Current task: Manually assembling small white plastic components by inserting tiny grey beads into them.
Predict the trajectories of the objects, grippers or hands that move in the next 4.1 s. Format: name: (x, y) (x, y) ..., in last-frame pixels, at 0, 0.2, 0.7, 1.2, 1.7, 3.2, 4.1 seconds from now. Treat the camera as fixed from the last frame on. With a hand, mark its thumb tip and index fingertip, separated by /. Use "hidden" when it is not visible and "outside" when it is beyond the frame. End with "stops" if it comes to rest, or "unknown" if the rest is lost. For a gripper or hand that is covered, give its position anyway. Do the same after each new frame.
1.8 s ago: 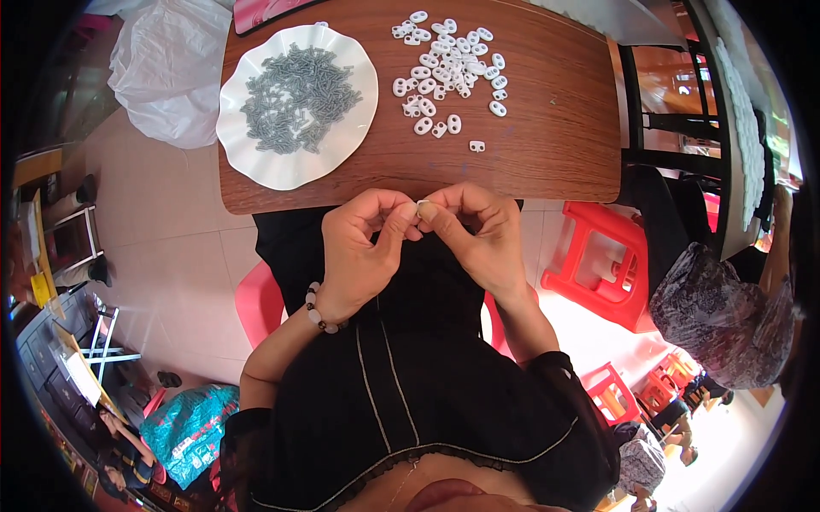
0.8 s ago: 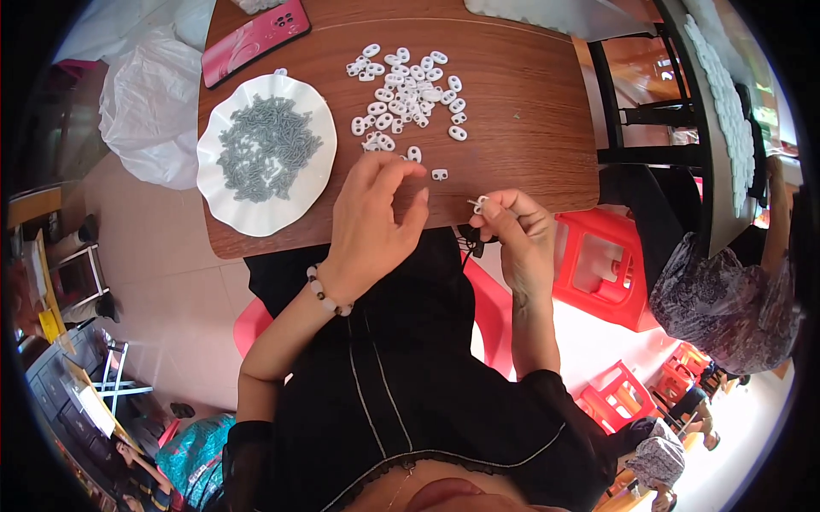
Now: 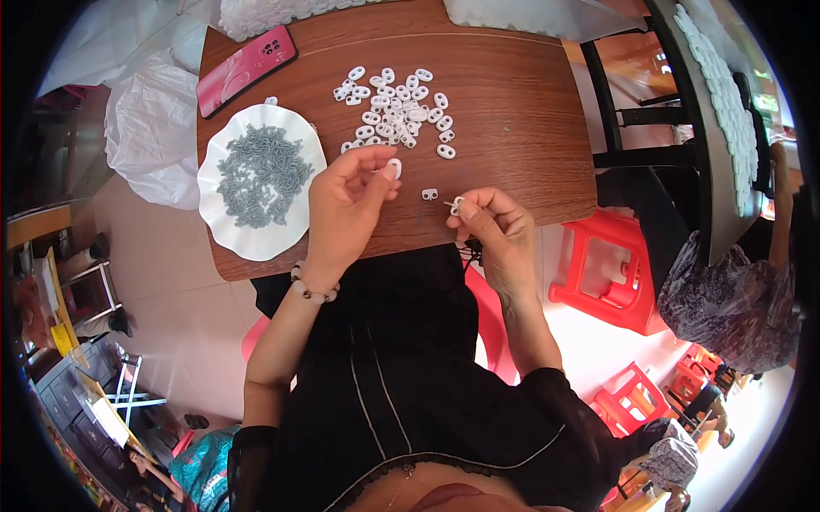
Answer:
small white plastic cord-lock plunger: (456, 206) (440, 209) (415, 235) (411, 240) (407, 239) (410, 282) (416, 296)
tiny grey metal spring: (447, 204) (431, 208) (405, 235) (401, 239) (400, 238) hidden hidden
white oval two-hole cord-lock shell: (393, 169) (392, 192) (388, 231) (388, 234) (390, 236) (405, 276) (412, 295)
left hand: (392, 171)/(395, 158) (380, 192)/(390, 175) (373, 233)/(387, 211) (374, 235)/(388, 216) (378, 238)/(389, 219) (393, 274)/(405, 275) (400, 301)/(411, 299)
right hand: (465, 203)/(458, 205) (451, 206)/(442, 207) (424, 232)/(419, 233) (420, 237)/(417, 241) (415, 238)/(412, 240) (408, 302)/(382, 257) (410, 309)/(392, 282)

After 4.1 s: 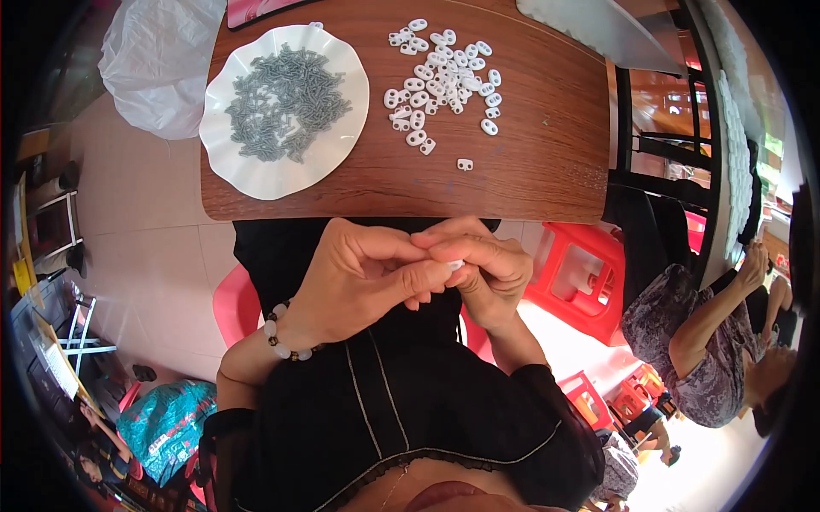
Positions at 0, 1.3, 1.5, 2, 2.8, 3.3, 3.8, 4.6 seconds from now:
small white plastic cord-lock plunger: (457, 266) (451, 209) (448, 205) (438, 204) hidden hidden hidden hidden
white oval two-hole cord-lock shell: (452, 265) (443, 206) (440, 203) (432, 202) hidden hidden hidden hidden
white oval two-hole cord-lock shell: hidden hidden hidden hidden hidden hidden (465, 88) (413, 177)
left hand: (440, 269)/(447, 269) (428, 208)/(444, 213) (423, 204)/(441, 207) (420, 204)/(435, 203) (368, 201)/(385, 205) (394, 212)/(406, 205) (410, 186)/(424, 181) (404, 183)/(419, 169)
right hand: (454, 280)/(429, 247) (468, 218)/(421, 179) (476, 207)/(421, 174) (454, 203)/(424, 180) (576, 15)/(582, 23) (478, 95)/(481, 78) (476, 96)/(474, 83) (425, 192)/(432, 167)

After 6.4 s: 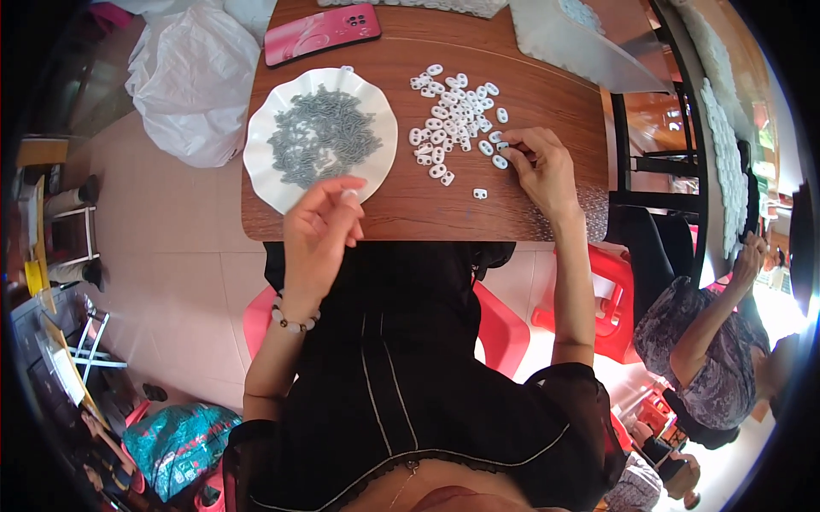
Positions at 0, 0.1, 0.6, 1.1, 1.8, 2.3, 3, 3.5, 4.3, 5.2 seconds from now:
white oval two-hole cord-lock shell: (350, 196) (327, 178) (335, 158) (316, 146) hidden hidden (305, 156) (309, 156) (327, 173) (374, 213)
tiny grey metal spring: hidden hidden hidden hidden hidden hidden (339, 143) (340, 147) (364, 155) (410, 202)
left hand: (353, 199)/(364, 185) (335, 183)/(344, 168) (347, 160)/(343, 155) (333, 142)/(330, 143) (319, 131)/(331, 137) (317, 137)/(328, 139) (330, 148)/(335, 139) (332, 150)/(335, 145) (356, 165)/(358, 154) (401, 205)/(404, 204)
right hand: (512, 152)/(510, 139) (512, 150)/(509, 136) (504, 149)/(505, 136) (507, 140)/(503, 129) (363, 150)/(361, 136) (339, 152)/(345, 145) (347, 144)/(347, 155) (348, 146)/(350, 157) (371, 152)/(372, 175) (441, 185)/(428, 190)

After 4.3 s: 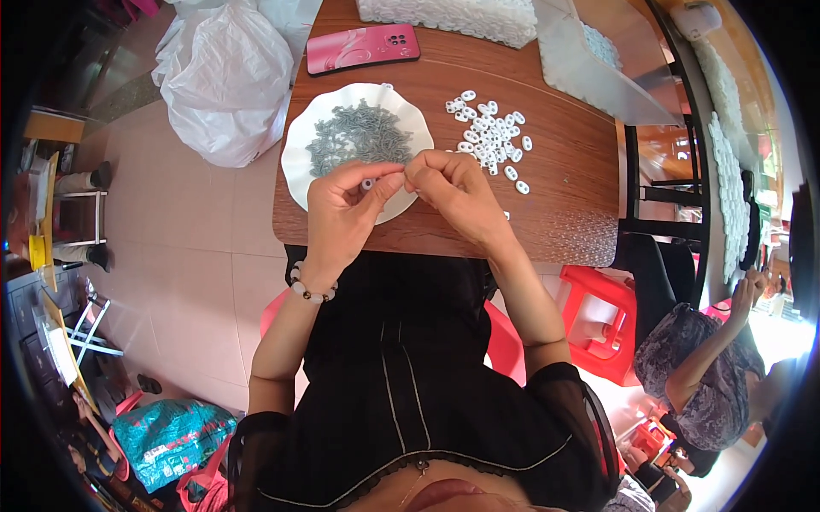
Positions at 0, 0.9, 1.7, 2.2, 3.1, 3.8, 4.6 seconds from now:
white oval two-hole cord-lock shell: (368, 184) (409, 227) (418, 242) (419, 243) (416, 244) (435, 239) (447, 254)
tiny grey metal spring: (405, 172) (444, 219) (454, 240) (455, 241) hidden (463, 232) (455, 243)
left hand: (397, 180)/(398, 170) (436, 221)/(438, 220) (445, 242)/(447, 241) (446, 244)/(448, 241) (443, 242)/(446, 239) (428, 238)/(440, 224) (439, 255)/(448, 249)
right hand: (413, 169)/(411, 191) (474, 206)/(460, 209) (471, 238)/(468, 234) (468, 242)/(465, 241) (462, 239)/(459, 239) (480, 233)/(473, 229) (473, 243)/(464, 244)

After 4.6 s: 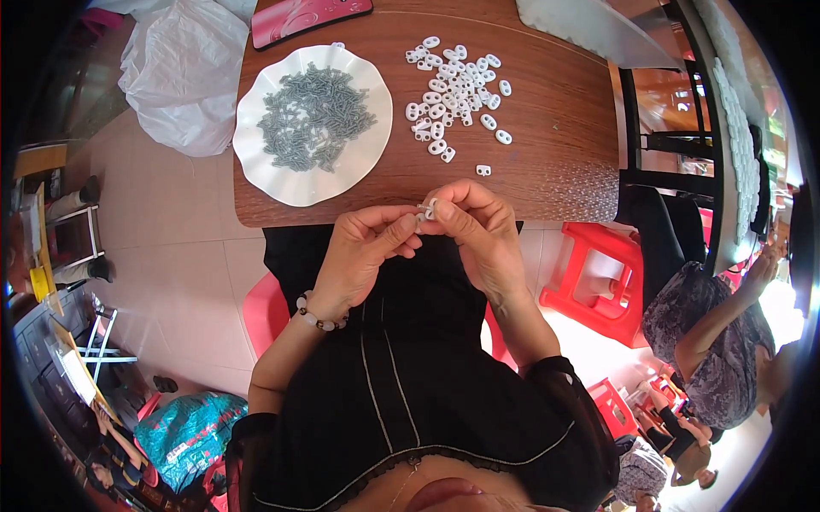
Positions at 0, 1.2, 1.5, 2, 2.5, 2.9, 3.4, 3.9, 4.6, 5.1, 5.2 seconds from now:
white oval two-hole cord-lock shell: (419, 219) (409, 205) (410, 206) (407, 210) (412, 224) (421, 237) (421, 240) (426, 240) (429, 249) stops
small white plastic cord-lock plunger: (430, 209) (428, 214) (427, 215) (420, 218) (423, 233) (430, 245) (431, 246) (436, 247) (437, 255) stops
left hand: (410, 222)/(421, 213) (392, 205)/(407, 198) (394, 207)/(407, 198) (398, 214)/(405, 201) (402, 226)/(411, 215) (410, 241)/(416, 229) (415, 242)/(419, 231) (414, 243)/(419, 234) (413, 248)/(427, 239) (421, 252)/(432, 255) (422, 252)/(429, 258)
right hand: (443, 205)/(434, 207) (437, 211)/(438, 216) (435, 212)/(437, 217) (429, 218)/(429, 222) (426, 238)/(422, 209) (434, 251)/(410, 212) (431, 257)/(409, 214) (434, 259)/(409, 214) (441, 269)/(404, 227) (441, 271)/(399, 229) (441, 273)/(398, 231)

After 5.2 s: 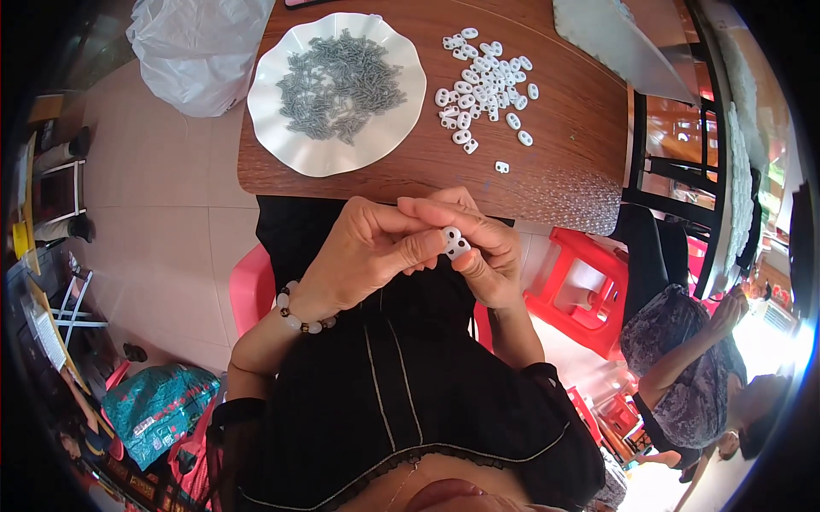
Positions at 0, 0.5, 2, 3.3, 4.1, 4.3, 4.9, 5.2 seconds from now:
white oval two-hole cord-lock shell: (452, 238) (455, 245) (447, 202) (435, 178) (467, 190) hidden hidden hidden
small white plastic cord-lock plunger: (460, 247) (460, 251) (455, 205) (437, 182) (468, 193) hidden hidden hidden
left hand: (445, 241)/(448, 248) (442, 247)/(448, 241) (437, 204)/(448, 211) (423, 186)/(428, 193) (432, 183)/(443, 191) (420, 187)/(432, 192) (413, 205)/(422, 218) (420, 205)/(428, 217)
right hand: (469, 264)/(421, 216) (468, 268)/(423, 231) (474, 200)/(423, 182) (460, 185)/(417, 171) (486, 190)/(456, 175) (623, 86)/(597, 77) (538, 81)/(541, 76) (492, 119)/(500, 113)

